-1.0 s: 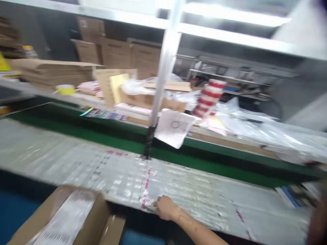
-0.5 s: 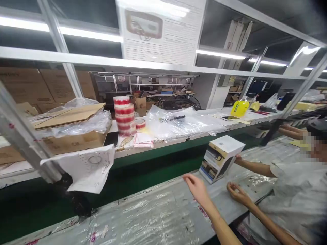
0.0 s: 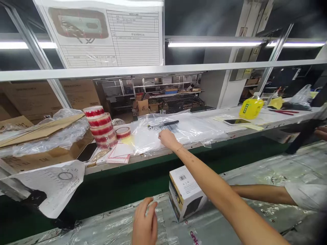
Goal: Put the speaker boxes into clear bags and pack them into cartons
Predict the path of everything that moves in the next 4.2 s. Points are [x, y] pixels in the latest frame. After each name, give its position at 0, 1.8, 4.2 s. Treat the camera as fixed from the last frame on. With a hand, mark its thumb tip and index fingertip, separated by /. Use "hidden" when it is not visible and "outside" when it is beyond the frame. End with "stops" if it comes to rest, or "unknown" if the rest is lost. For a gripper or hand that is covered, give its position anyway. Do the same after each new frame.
clear plastic bag: [176, 131] outside [210, 220]
left hand: [149, 214]/[156, 205] [115, 182]/[119, 186] [188, 188]/[188, 200]
right hand: [160, 136]/[160, 138] outside [245, 209]/[241, 218]

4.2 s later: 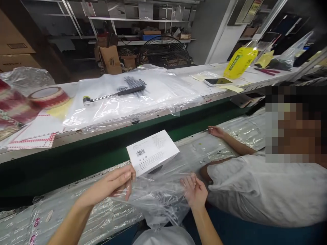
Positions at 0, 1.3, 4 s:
white speaker box: [153, 157] [153, 157] [160, 179]
clear plastic bag: [156, 201] [168, 195] [166, 184]
left hand: [133, 177]/[134, 186] [144, 203]/[145, 222] [130, 180]/[130, 179]
right hand: [195, 175]/[190, 181] [191, 173]/[191, 175] [192, 157]/[181, 155]

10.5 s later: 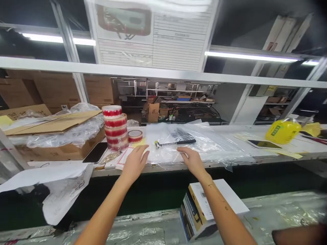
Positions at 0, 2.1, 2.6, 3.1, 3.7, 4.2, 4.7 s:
clear plastic bag: [181, 144] outside outside outside outside outside outside
left hand: [146, 155]/[146, 148] outside outside outside [242, 235]/[228, 231] [238, 230]/[241, 224] [241, 227]/[232, 228]

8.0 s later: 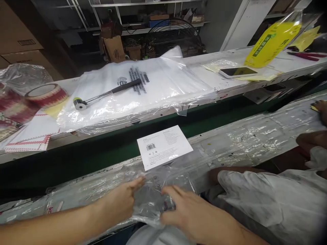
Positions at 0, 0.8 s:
clear plastic bag: [156, 197] [145, 217]
left hand: [114, 208]/[126, 214] [122, 221]/[119, 229]
right hand: [178, 220]/[164, 222] [180, 211]/[178, 204]

